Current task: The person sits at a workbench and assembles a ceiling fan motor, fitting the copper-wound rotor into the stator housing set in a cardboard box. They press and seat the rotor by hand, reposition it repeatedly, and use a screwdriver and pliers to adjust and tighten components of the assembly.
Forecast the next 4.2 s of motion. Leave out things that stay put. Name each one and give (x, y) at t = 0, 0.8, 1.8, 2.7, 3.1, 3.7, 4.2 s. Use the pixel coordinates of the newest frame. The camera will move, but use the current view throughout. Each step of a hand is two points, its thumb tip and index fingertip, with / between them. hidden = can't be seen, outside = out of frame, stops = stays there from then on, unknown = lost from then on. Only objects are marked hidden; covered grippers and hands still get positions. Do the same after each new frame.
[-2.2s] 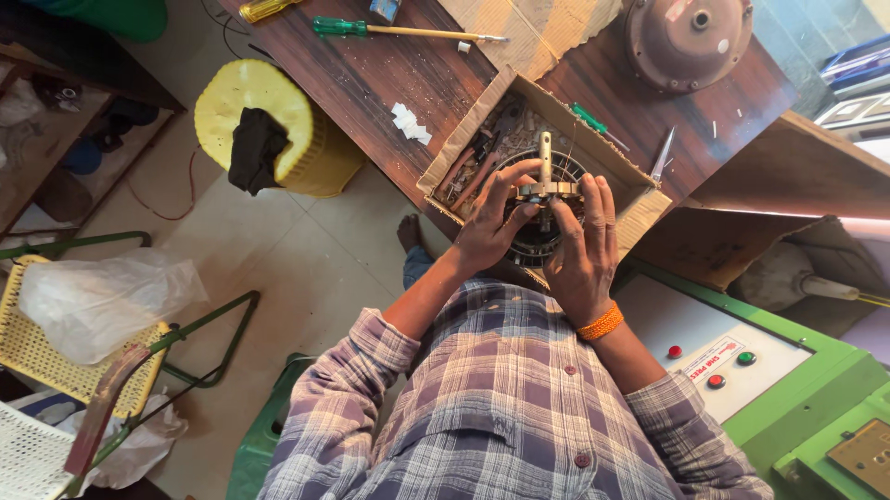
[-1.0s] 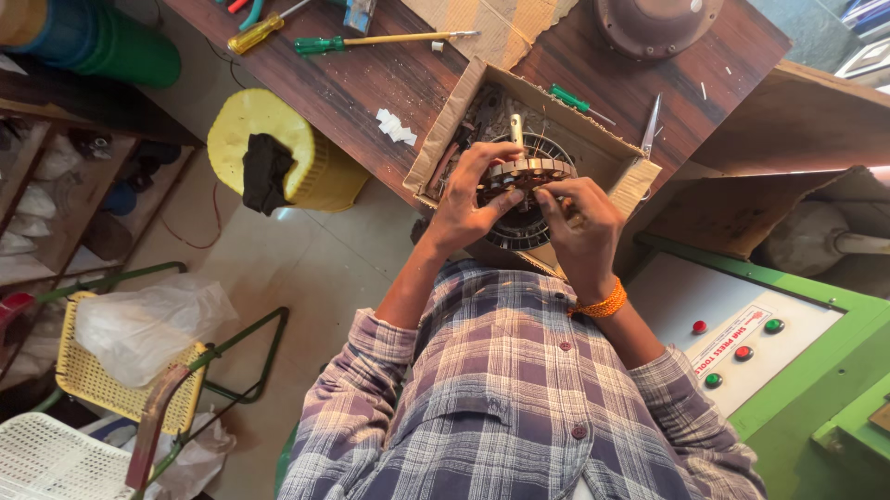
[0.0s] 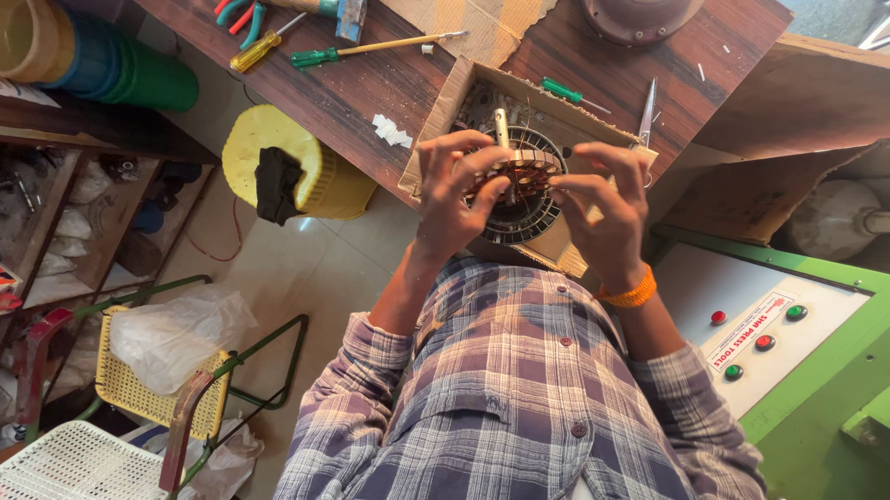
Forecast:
left hand: (506, 184)/(511, 158) (531, 133)/(535, 131) (498, 166)/(499, 140) (513, 161)/(517, 155) (513, 224)/(513, 220) (497, 267)/(494, 262) (518, 215)/(517, 184)
right hand: (553, 192)/(559, 182) (577, 197)/(581, 195) (559, 187)/(561, 185) (609, 184)/(601, 188) (638, 186)/(622, 196) (537, 187)/(534, 171) (566, 163)/(563, 158)

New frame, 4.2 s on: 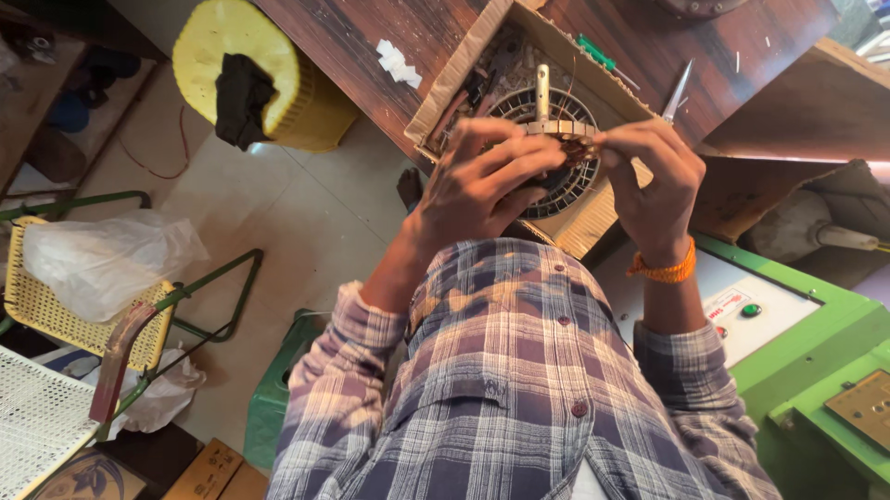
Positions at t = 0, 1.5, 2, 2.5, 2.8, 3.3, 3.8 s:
copper-wound rotor with shaft: (549, 136) (542, 142) (541, 142) (531, 141) (530, 146) (535, 140) (554, 149)
left hand: (544, 191)/(554, 158) (553, 164)/(565, 121) (546, 169)/(559, 126) (535, 157)/(535, 140) (537, 164)/(535, 142) (547, 171)/(539, 113) (536, 173)/(561, 121)
right hand: (602, 141)/(603, 136) (587, 166)/(569, 155) (564, 147)/(565, 151) (560, 157)/(561, 148) (544, 148)/(560, 150) (573, 162)/(568, 149) (594, 60)/(596, 26)

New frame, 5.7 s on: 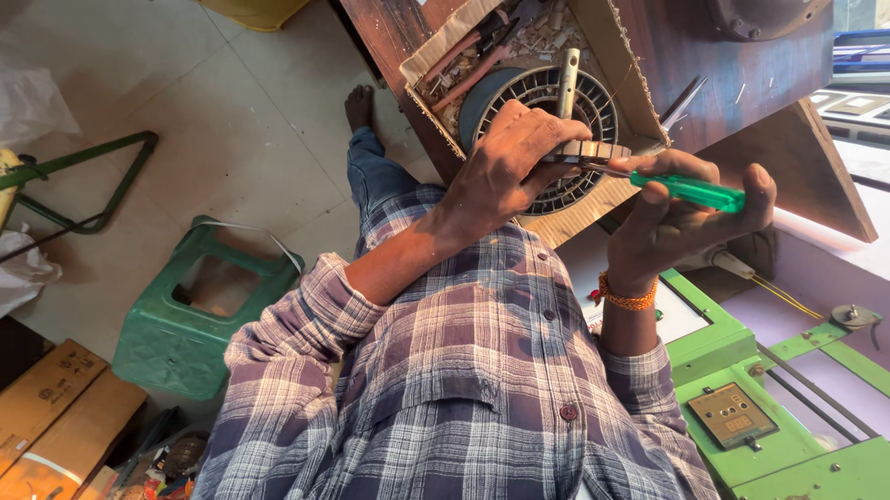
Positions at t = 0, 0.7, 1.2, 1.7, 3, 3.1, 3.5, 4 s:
small green screwdriver: (670, 186) (696, 172) (708, 154) (671, 175) (664, 61) stops
left hand: (575, 174)/(583, 132) (573, 164)/(583, 123) (570, 167)/(588, 128) (564, 163)/(593, 110) outside outside (388, 33)/outside (380, 71)/(403, 46)
right hand: (658, 181)/(757, 168) (700, 167)/(820, 156) (696, 152)/(823, 123) (652, 164)/(737, 144) (676, 65)/(704, 40) (692, 70)/(707, 50) (671, 162)/(672, 149) (633, 151)/(642, 155)

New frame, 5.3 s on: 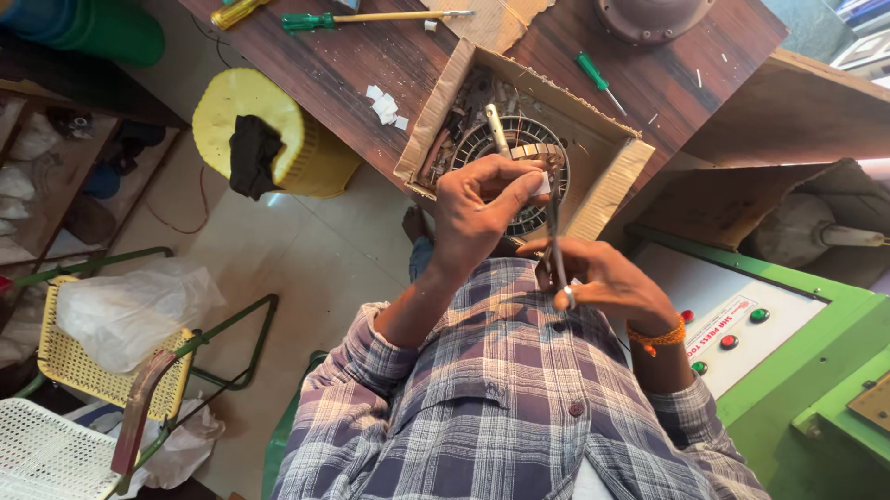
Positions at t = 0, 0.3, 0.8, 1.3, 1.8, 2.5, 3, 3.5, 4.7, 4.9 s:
steel scissors: (553, 233) (547, 231) (679, 174) (654, 111) stops
small white insulation paper piece: (542, 183) (534, 185) (533, 169) (526, 237) (530, 237) (536, 240) (542, 232) hidden (536, 246) (531, 246)
left hand: (535, 177)/(541, 166) (527, 180)/(534, 172) (519, 174)/(529, 164) (519, 235)/(522, 228) (524, 239)/(529, 232) (528, 246)/(526, 240) (540, 232)/(539, 223) (526, 243)/(530, 229) (527, 248)/(526, 236) (524, 249)/(524, 233)
right hand: (552, 307)/(525, 254) (544, 312)/(521, 263) (650, 221)/(633, 193) (694, 120)/(684, 108) (535, 240)/(541, 232) (539, 240)/(542, 229) (545, 237)/(548, 222) (536, 235)/(547, 233) (533, 242)/(542, 235) (530, 243)/(538, 233)

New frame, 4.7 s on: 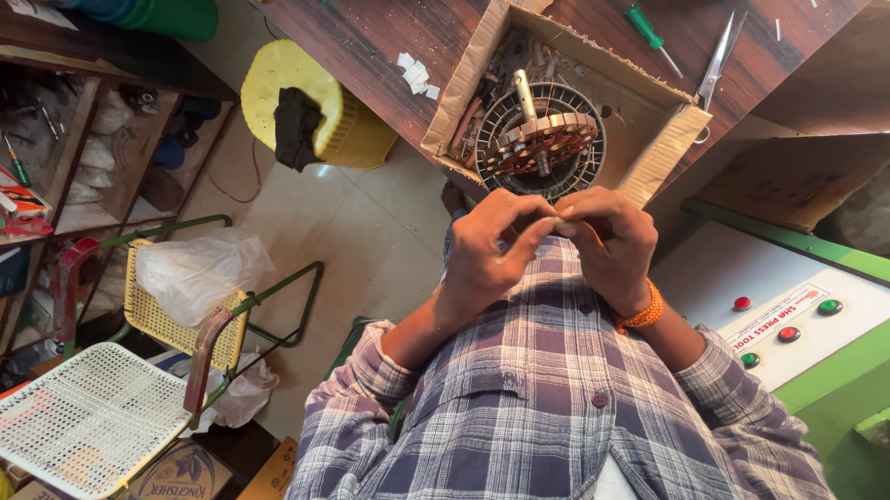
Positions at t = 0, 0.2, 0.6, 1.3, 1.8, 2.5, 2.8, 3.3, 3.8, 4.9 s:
copper-wound rotor with shaft: (538, 140) (538, 140) (538, 140) (535, 138) (548, 135) (552, 132) (555, 129) (553, 125) (558, 125) (548, 134)
small white insulation paper piece: (559, 221) (555, 221) (556, 234) (581, 159) (582, 159) (606, 139) (578, 133) (573, 131) (581, 130) (558, 146)
left hand: (548, 223)/(547, 210) (544, 223)/(545, 207) (550, 244)/(557, 222) (549, 180)/(535, 120) (559, 152)/(555, 90) (566, 147)/(567, 118) (565, 143)/(569, 112) (571, 141)/(570, 110) (584, 137)/(579, 107) (538, 152)/(540, 129)
right hand: (558, 216)/(568, 209) (556, 218)/(565, 206) (567, 232)/(568, 232) (599, 152)/(600, 152) (595, 149)/(597, 153) (610, 134)/(618, 136) (598, 135)/(591, 135) (588, 134)/(582, 129) (603, 132)/(590, 137) (570, 150)/(573, 144)

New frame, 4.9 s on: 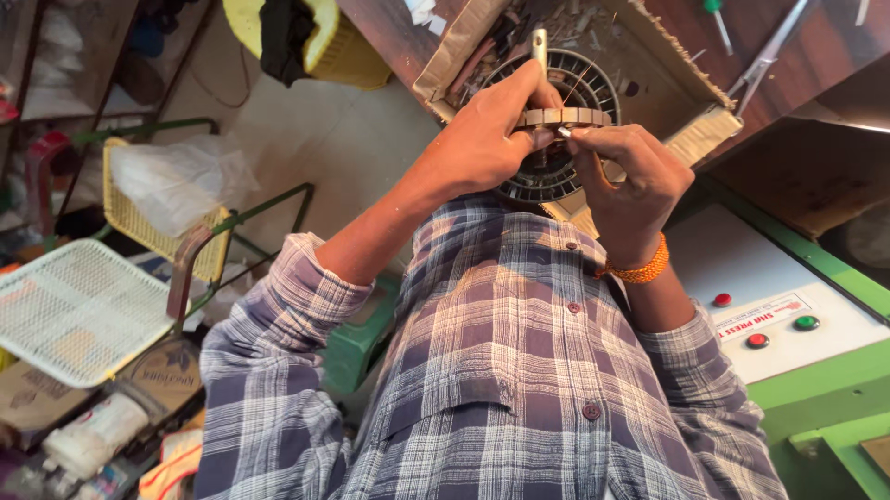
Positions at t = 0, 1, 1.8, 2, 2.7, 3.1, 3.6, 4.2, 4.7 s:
copper-wound rotor with shaft: (553, 119) (591, 111) (598, 107) (593, 105) (546, 165) (536, 174) (544, 174) (546, 175) (552, 170)
small white insulation paper piece: (563, 133) (586, 123) (587, 120) hidden hidden hidden hidden hidden hidden
left hand: (540, 133)/(547, 105) (583, 132)/(606, 64) (565, 122)/(578, 94) (574, 128)/(576, 93) (551, 181)/(529, 151) (547, 191)/(519, 164) (550, 201)/(525, 175) (551, 204)/(530, 182) (559, 186)/(540, 163)
right hand: (577, 139)/(580, 135) (607, 143)/(594, 135) (602, 134)/(586, 125) (596, 125)/(593, 124) (556, 189)/(567, 141) (545, 187)/(556, 151) (555, 194)/(574, 153) (565, 200)/(568, 172) (579, 189)/(592, 153)

